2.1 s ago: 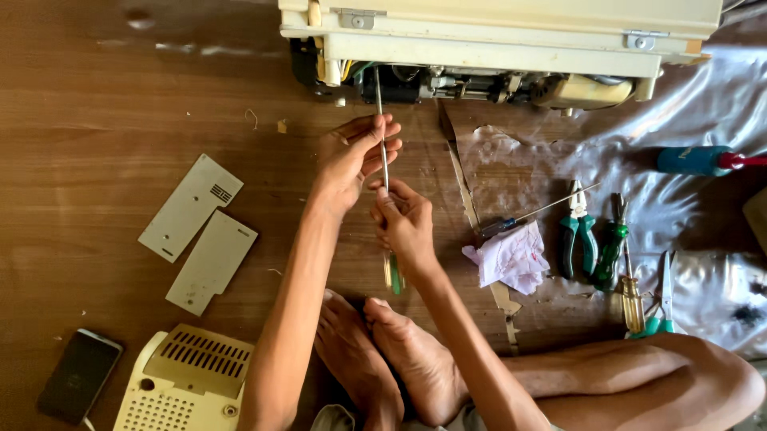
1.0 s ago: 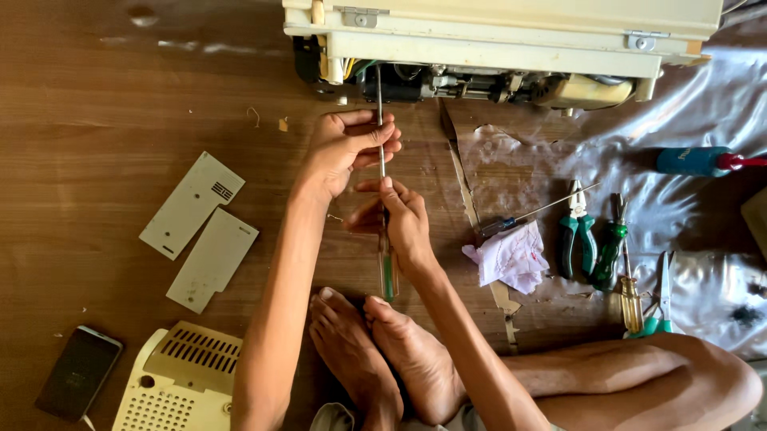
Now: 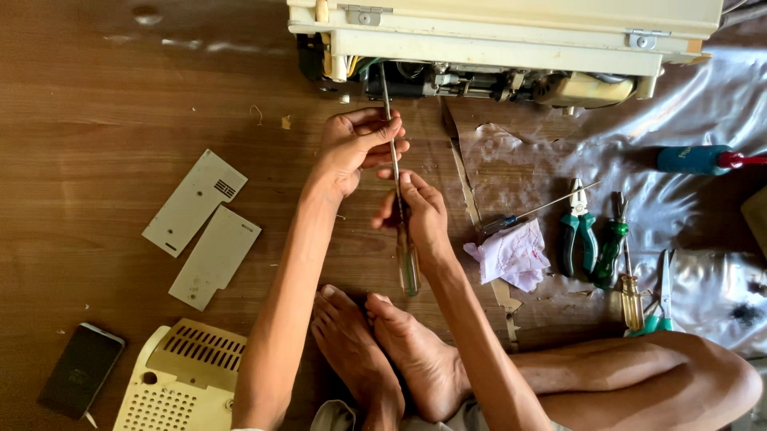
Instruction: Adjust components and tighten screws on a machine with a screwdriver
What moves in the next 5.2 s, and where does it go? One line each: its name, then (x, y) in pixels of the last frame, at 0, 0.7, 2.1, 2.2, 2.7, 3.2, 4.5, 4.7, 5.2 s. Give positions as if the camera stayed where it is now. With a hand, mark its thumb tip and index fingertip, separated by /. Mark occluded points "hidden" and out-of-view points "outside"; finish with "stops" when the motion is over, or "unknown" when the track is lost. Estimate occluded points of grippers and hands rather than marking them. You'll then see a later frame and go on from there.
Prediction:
long screwdriver with clear green handle: (397, 181) (386, 179) (381, 178) (378, 177) (381, 180) (381, 178) (387, 183) (385, 183) (393, 177)
left hand: (402, 121)/(397, 114) (391, 122)/(391, 115) (388, 116)/(388, 110) (387, 115)/(386, 111) (383, 112)/(374, 102) (382, 109)/(375, 103) (384, 115)/(371, 104) (386, 117)/(372, 105) (389, 120)/(390, 114)
right hand: (405, 174)/(382, 174) (377, 198)/(372, 204) (389, 194)/(379, 232) (384, 193)/(362, 229) (381, 200)/(364, 232) (381, 197)/(365, 232) (393, 190)/(387, 235) (391, 189)/(387, 237) (397, 185)/(389, 231)

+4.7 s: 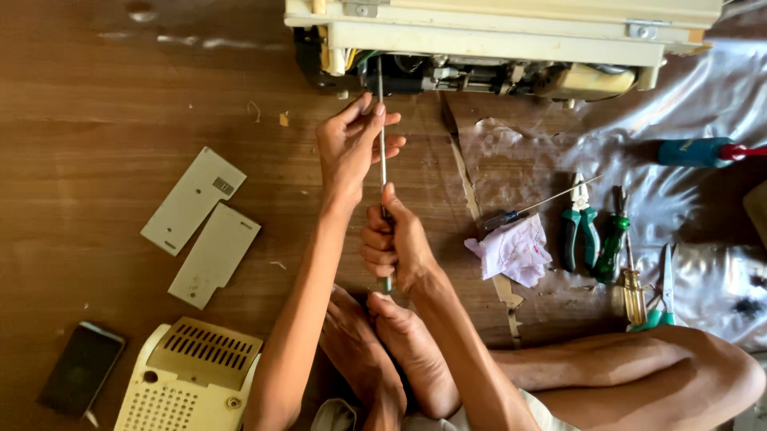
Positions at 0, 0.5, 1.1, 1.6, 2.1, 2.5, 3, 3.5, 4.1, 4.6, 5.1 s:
long screwdriver with clear green handle: (383, 175) (391, 168) (395, 164) (442, 192) (498, 238) (507, 260) (480, 235) (387, 182) (393, 177) stops
left hand: (383, 108)/(369, 95) (386, 110)/(388, 104) (389, 108)/(393, 102) (449, 166)/(446, 139) (518, 213)/(522, 186) (532, 236)/(540, 212) (494, 204)/(502, 182) (382, 147)/(398, 132) (393, 146)/(409, 130) (401, 138)/(414, 125) (405, 142)/(418, 129)
right hand: (389, 180)/(386, 229) (396, 176)/(388, 223) (404, 170)/(400, 217) (447, 242)/(442, 230) (574, 279)/(575, 273) (574, 276)/(570, 269) (564, 214)/(570, 205) (433, 101)/(428, 97) (422, 93)/(420, 89) (423, 94)/(442, 108) (423, 89)/(438, 99)

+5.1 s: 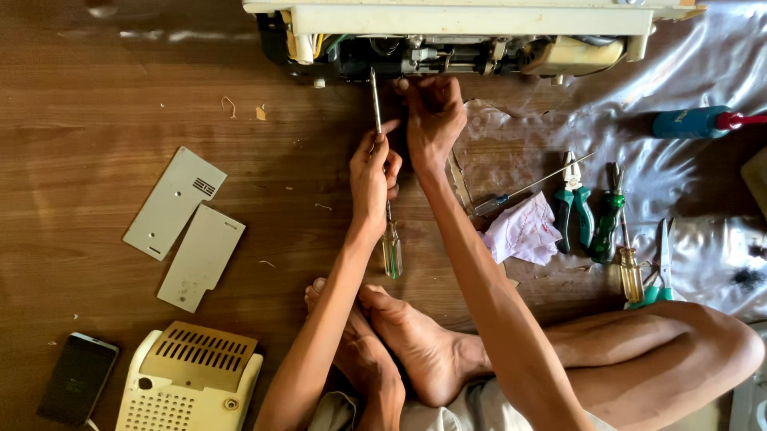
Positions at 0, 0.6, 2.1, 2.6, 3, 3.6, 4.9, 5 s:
long screwdriver with clear green handle: (383, 175) (383, 180) (412, 192) (419, 196) (410, 191) stops
left hand: (387, 137)/(401, 122) (382, 142)/(397, 136) (414, 152)/(432, 138) (416, 149)/(428, 134) (411, 147)/(416, 136) (418, 148)/(409, 128) (425, 154)/(417, 139) (425, 152)/(417, 140)
right hand: (402, 80)/(419, 89) (405, 77)/(418, 74) (415, 234)/(414, 220) (438, 222)/(416, 215) (406, 230)/(405, 225) (422, 205)/(404, 212) (415, 181)/(410, 192) (390, 199)/(406, 191)

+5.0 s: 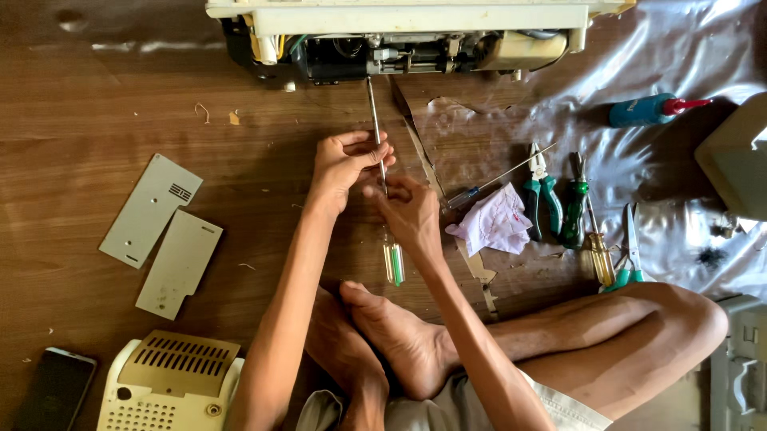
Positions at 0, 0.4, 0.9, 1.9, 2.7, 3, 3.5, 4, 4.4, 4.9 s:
left hand: (392, 144)/(385, 135) (397, 146)/(384, 130) (395, 150)/(396, 130) (396, 170)/(388, 147) (402, 176)/(400, 156) (400, 174)/(396, 160) (391, 180)/(396, 160) (385, 177)/(391, 159) stops
right hand: (360, 190)/(377, 184) (372, 191)/(377, 185) (402, 232)/(378, 233) (384, 246)/(393, 237) (414, 222)/(378, 233) (401, 235)/(388, 242) (393, 233)/(387, 251) (398, 217)/(386, 248) (392, 224)/(385, 244) (402, 213)/(391, 245)

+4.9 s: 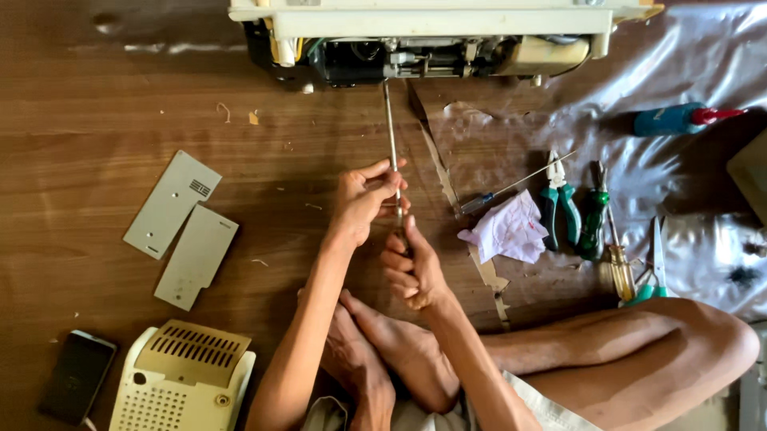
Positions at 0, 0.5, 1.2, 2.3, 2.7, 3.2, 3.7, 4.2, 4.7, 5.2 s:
long screwdriver with clear green handle: (397, 186) (403, 196) (382, 206) (451, 268) (660, 273) (764, 316) outside outside outside outside
thin screwdriver with dark blue handle: (518, 182) (518, 182) (518, 182) (518, 182) (518, 182) (544, 205) (542, 221) (563, 219) (569, 180) (612, 184)
crumpled pale lilac cloth: (508, 229) (508, 229) (508, 229) (508, 229) (508, 229) (519, 244) (525, 253) (532, 256) (571, 251) (609, 248)
left hand: (401, 175)/(403, 161) (399, 175)/(402, 163) (403, 173)/(403, 160) (442, 198)/(443, 194) (494, 224)/(493, 192) (516, 245)/(525, 227) (517, 260)/(523, 245) (527, 275)/(530, 253) (573, 253)/(580, 218) (640, 264)/(629, 211)
right hand: (414, 217)/(402, 249) (400, 224)/(390, 245) (407, 218)/(384, 245) (418, 253)/(424, 242) (526, 231)/(541, 225) (533, 236)/(536, 235) (532, 246)/(533, 249) (550, 245)/(539, 247) (585, 242)/(590, 239) (620, 234)/(621, 233)

